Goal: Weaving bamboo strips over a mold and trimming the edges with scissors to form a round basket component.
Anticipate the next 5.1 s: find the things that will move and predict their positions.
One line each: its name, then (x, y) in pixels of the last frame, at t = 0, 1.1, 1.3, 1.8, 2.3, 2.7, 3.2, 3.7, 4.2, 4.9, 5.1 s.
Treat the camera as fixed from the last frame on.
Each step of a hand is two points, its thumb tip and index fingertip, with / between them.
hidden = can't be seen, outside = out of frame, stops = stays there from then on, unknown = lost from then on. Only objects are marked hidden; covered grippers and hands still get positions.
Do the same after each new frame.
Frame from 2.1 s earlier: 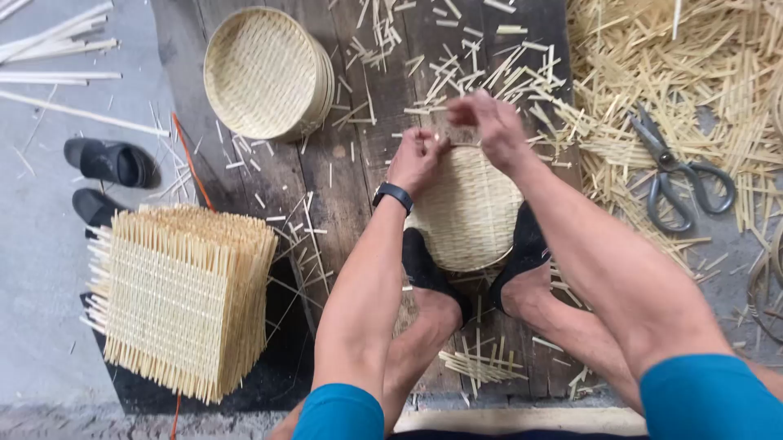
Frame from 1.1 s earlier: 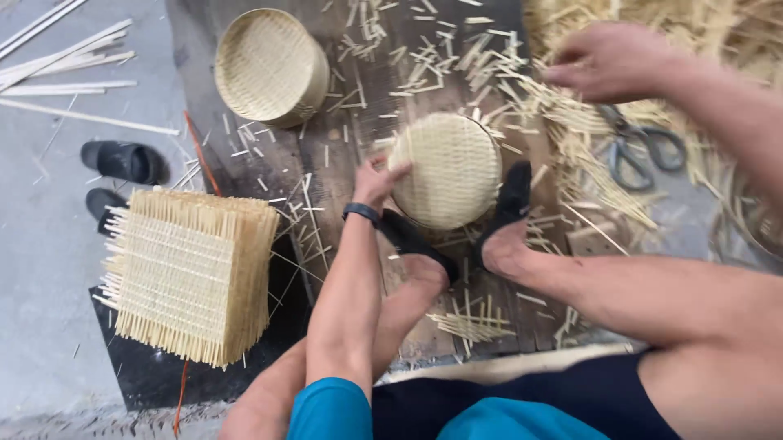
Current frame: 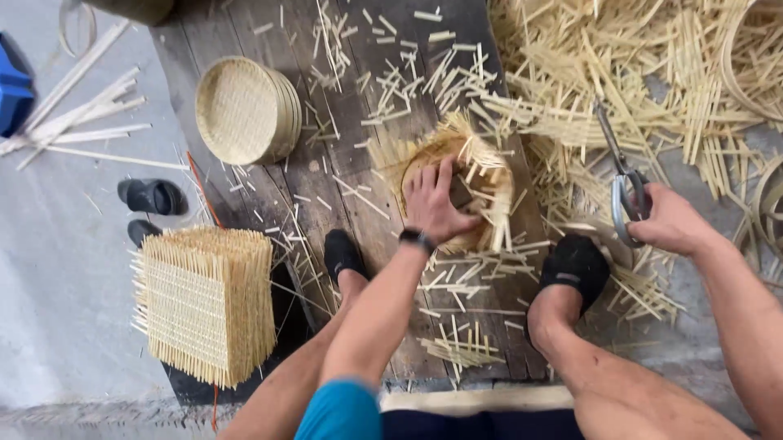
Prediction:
large metal scissors: (623, 177) (567, 181) (552, 168) (562, 176) (557, 177) (557, 177) (572, 178) (557, 168) (558, 162) (575, 183) (565, 178)
round woven bamboo basket: (455, 191) (472, 208) (474, 207) (468, 203) (474, 203) (473, 202) (473, 200) (477, 203) (476, 193) (478, 200) (480, 199)
round wooden mold: (456, 191) (477, 206) (479, 206) (470, 205) (476, 199) (475, 197) (477, 199) (478, 203) (480, 196) (479, 201) (481, 203)
left hand: (478, 218)/(451, 156) (492, 235)/(471, 172) (493, 237)/(473, 172) (466, 248)/(486, 178) (509, 203)/(450, 174) (509, 203)/(449, 171) (502, 227)/(471, 170) (488, 247)/(497, 186) (487, 229)/(463, 163) (481, 237)/(471, 169) (479, 239)/(478, 172)
right hand: (627, 228)/(641, 207) (583, 187)/(610, 181) (558, 181)/(597, 174) (571, 191)/(594, 173) (581, 187)/(594, 167) (567, 183)/(592, 177) (578, 178)/(607, 174) (571, 172)/(597, 164) (585, 163)/(596, 149) (600, 178)/(605, 181) (581, 179)/(594, 161)

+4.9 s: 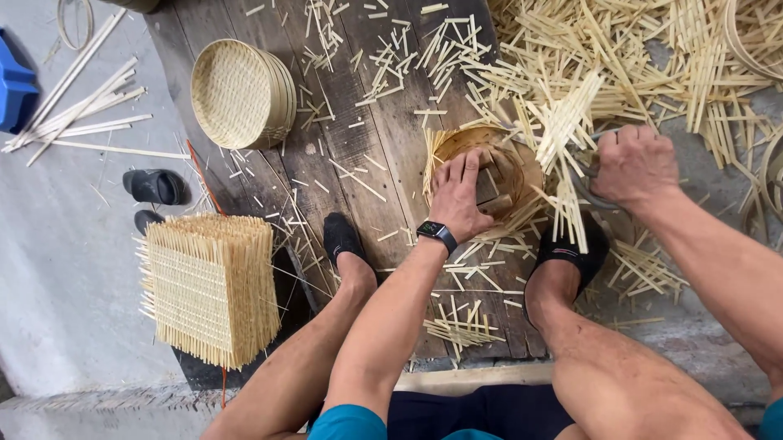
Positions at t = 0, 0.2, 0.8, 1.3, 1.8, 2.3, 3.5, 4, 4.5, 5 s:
large metal scissors: (587, 159) (576, 154) (576, 157) (578, 152) (595, 146) (669, 193) (618, 134) stops
round woven bamboo basket: (487, 180) (489, 179) (477, 187) (478, 185) (474, 188) (473, 189) (494, 207) (496, 195) (495, 210) (500, 188)
round wooden mold: (488, 181) (490, 183) (481, 187) (482, 182) (479, 188) (475, 189) (491, 212) (493, 198) (491, 210) (497, 188)
left hand: (491, 218)/(479, 148) (488, 220)/(486, 151) (460, 220)/(498, 167) (509, 196)/(474, 154) (498, 217)/(490, 166) (497, 217)/(490, 164) (499, 152)/(487, 149) (443, 165)/(437, 164) (446, 189)/(442, 190) (467, 222)/(473, 222)
right hand: (614, 154)/(620, 158) (595, 156)/(608, 136) (603, 151)/(608, 148) (599, 156)/(609, 153) (596, 154)/(625, 157) (666, 216)/(698, 205) (531, 190)/(541, 184) (547, 194)/(552, 193) (544, 201)/(550, 205) (541, 213)/(540, 221)

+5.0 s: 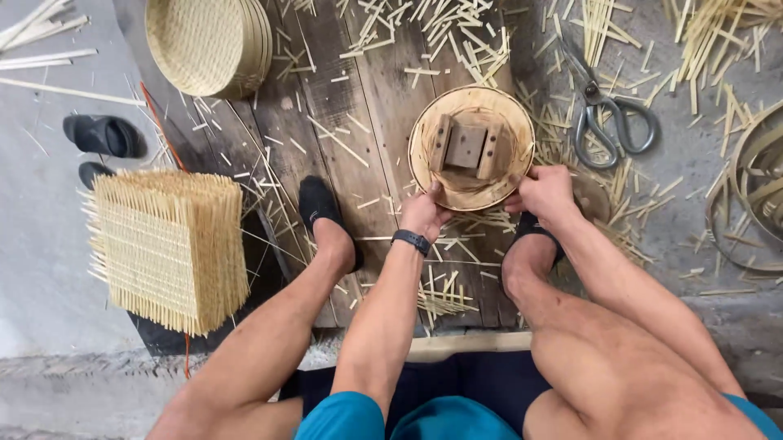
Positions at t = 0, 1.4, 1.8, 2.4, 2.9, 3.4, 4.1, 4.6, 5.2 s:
round woven bamboo basket: (471, 148) (475, 119) (442, 137) (417, 128) (218, 25) (178, 22) (200, 45) stops
round wooden mold: (469, 148) (482, 139) (469, 155) (597, 133) (593, 142) (590, 147) (456, 144) (444, 145) (444, 145)
woven bamboo mat: hidden hidden hidden hidden hidden hidden (173, 261) (159, 242) (164, 244)
left hand: (437, 182)/(442, 182) (438, 114)/(444, 98) (400, 122)/(417, 147) (421, 195)/(417, 161) (276, 85)/(283, 71) (237, 76)/(241, 58) (415, 154)/(410, 144) (232, 263)/(167, 238) (221, 276)/(188, 258)
right hand: (510, 174)/(508, 183) (475, 152)/(502, 137) (482, 178)/(477, 139) (655, 160)/(615, 116) (649, 148)/(627, 124) (631, 143)/(612, 119) (512, 149)/(508, 142) (542, 162)/(539, 165) (542, 167)/(537, 166)

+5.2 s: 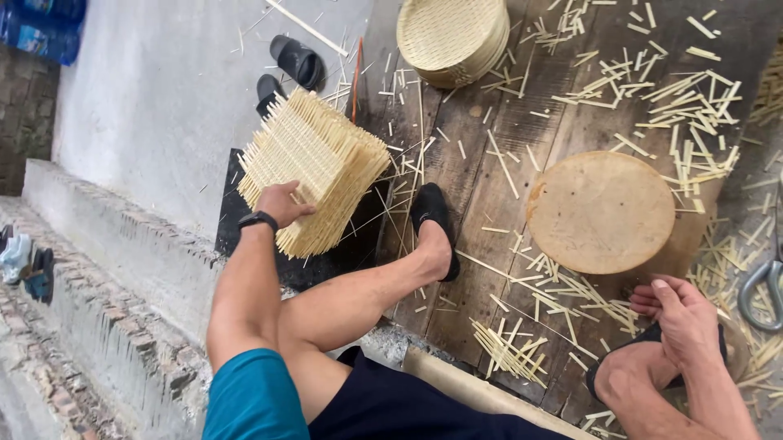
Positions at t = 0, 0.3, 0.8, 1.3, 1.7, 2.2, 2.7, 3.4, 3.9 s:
woven bamboo mat: (291, 159) (270, 134) (609, 208) (584, 196) (571, 203) (630, 208) stops
thin bamboo hoop: hidden hidden hidden hidden outside outside outside (692, 190) (619, 214)
left hand: (313, 212)/(295, 182) (241, 161)/(244, 154) (552, 284)/(581, 271) (511, 195)/(506, 187) (507, 201)/(473, 168) (525, 157)/(499, 124) (641, 115)/(670, 144) (570, 140)/(574, 167) (546, 193)/(546, 179)
right hand: (659, 281)/(650, 278) (659, 279)/(648, 275) (667, 245)/(669, 235) (663, 234)/(675, 227) outside outside outside outside (699, 224)/(706, 219)

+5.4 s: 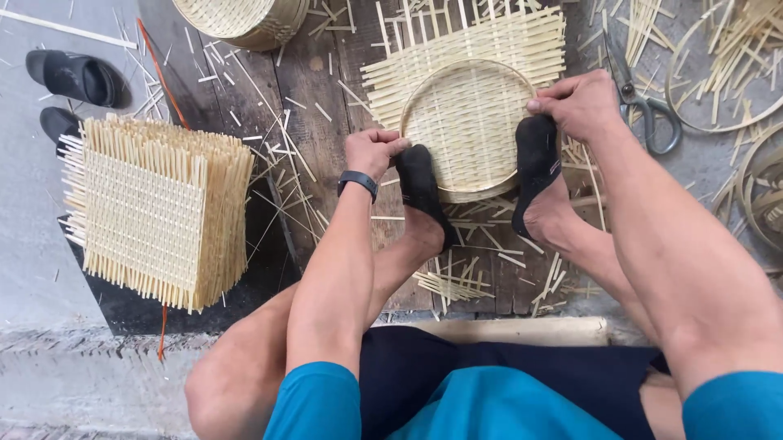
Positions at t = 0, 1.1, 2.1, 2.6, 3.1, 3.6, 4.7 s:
large metal scissors: (633, 98) (633, 98) (633, 98) (633, 98) (633, 98) (633, 98) (592, 146)
round wooden mold: hidden hidden hidden hidden hidden (468, 45) (467, 94)
woven bamboo mat: (467, 112) (461, 80) (458, 100) (456, 92) (454, 102) (493, 34) (480, 73)
thin bamboo hoop: (469, 127) (463, 113) (455, 124) (456, 117) (455, 110) hidden hidden
left hand: (406, 142)/(400, 137) (457, 50)/(455, 50) (446, 47)/(430, 53) (398, 90)/(396, 107) (407, 88)/(400, 95) (468, 123)/(483, 116) (480, 119)/(455, 44)
right hand: (532, 105)/(542, 94) (458, 108)/(456, 78) (472, 49)/(473, 59) (404, 59)/(433, 59) (446, 30)/(469, 5) (601, 132)/(616, 119) (573, 177)/(602, 153)

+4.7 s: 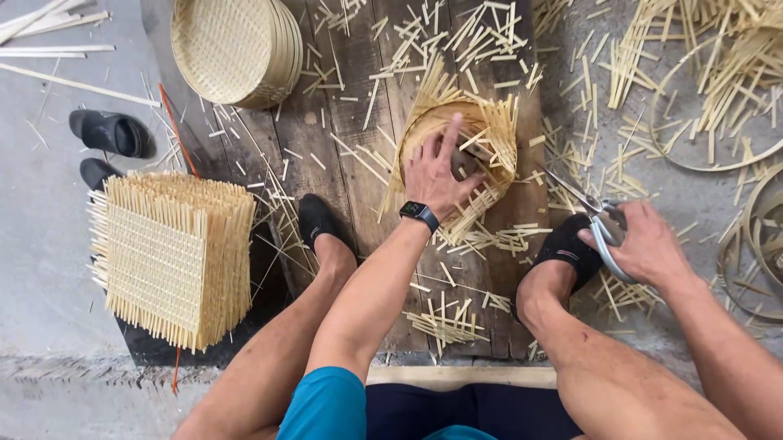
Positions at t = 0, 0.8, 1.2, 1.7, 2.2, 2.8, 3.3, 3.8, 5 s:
large metal scissors: (596, 214) (654, 166) (558, 199) (575, 170) (575, 151) (581, 152) (571, 154) (569, 159) (564, 153)
round wooden mold: (462, 159) (475, 159) (478, 167) (489, 166) (494, 167) (497, 172) (496, 172) (493, 176) (483, 179)
woven bamboo mat: (459, 159) (473, 157) (477, 165) (488, 166) (494, 168) (492, 173) (493, 174) (489, 177) (479, 181)
left hand: (479, 181)/(447, 113) (508, 189)/(454, 135) (477, 204)/(462, 134) (516, 189)/(472, 135) (511, 201)/(490, 134) (478, 210)/(513, 148) (515, 178)/(444, 147) (514, 193)/(455, 138) (511, 209)/(477, 138)
right hand: (584, 237)/(618, 209) (609, 185)/(607, 202) (530, 208)/(542, 231) (564, 198)/(607, 175) (573, 164)/(615, 154) (573, 168)/(612, 157) (565, 172)/(608, 146) (561, 184)/(604, 162) (580, 171)/(601, 155)

